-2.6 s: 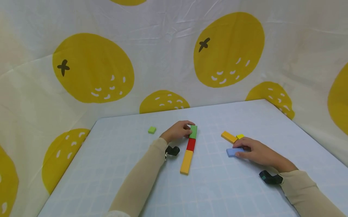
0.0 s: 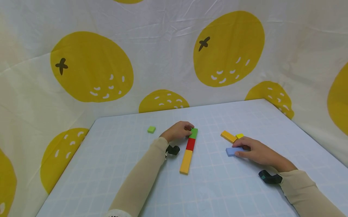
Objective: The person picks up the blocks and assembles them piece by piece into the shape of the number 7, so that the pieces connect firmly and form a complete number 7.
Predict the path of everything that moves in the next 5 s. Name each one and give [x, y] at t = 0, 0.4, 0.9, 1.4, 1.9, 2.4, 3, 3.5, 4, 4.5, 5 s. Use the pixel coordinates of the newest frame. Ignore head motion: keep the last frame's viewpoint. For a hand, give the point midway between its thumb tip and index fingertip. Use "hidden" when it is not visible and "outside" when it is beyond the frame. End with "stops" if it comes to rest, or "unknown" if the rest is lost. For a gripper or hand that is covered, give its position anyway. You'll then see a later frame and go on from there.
left hand: [193, 132] [192, 132] [192, 132] [192, 132] [191, 132] [192, 130] [182, 125] [170, 127] [166, 129] [168, 132] [168, 134]

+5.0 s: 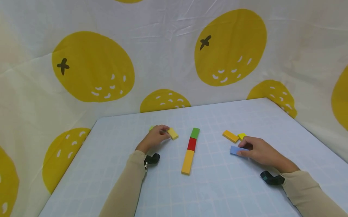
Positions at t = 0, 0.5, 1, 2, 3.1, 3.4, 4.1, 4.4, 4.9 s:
light blue rectangular block: [239, 151] [238, 151] [235, 145] [215, 131] [205, 124] [205, 123] [202, 122] [200, 122] [198, 122]
left hand: [169, 133] [170, 134] [171, 134] [171, 134] [161, 127] [153, 124] [152, 128] stops
right hand: [239, 152] [239, 151] [235, 142] [215, 127] [207, 120] [207, 119] [204, 118] [203, 119] [202, 120]

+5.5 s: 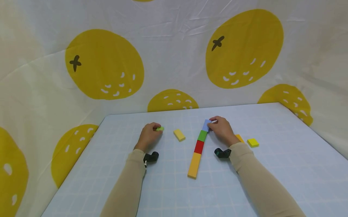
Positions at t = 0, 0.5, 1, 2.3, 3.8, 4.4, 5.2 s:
right hand: [209, 123] [208, 123] [209, 124] [207, 124] [213, 122] [228, 122] [246, 125]

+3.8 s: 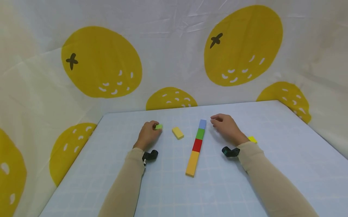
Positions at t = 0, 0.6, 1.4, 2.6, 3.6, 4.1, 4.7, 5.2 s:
small light green square block: [159, 127] [160, 126] [161, 125] [166, 125] [171, 123] [176, 118] [182, 114] [190, 113]
left hand: [158, 127] [160, 127] [160, 126] [165, 126] [170, 123] [175, 118] [182, 115] [189, 114]
right hand: [211, 120] [226, 120] [244, 123] [252, 136] stops

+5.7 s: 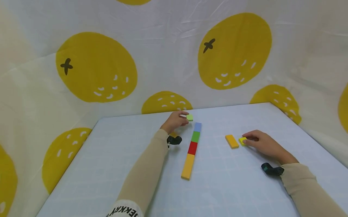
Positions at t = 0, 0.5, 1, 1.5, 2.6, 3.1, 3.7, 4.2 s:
small light green square block: [190, 118] [192, 119] [191, 119] [193, 119] [195, 120] stops

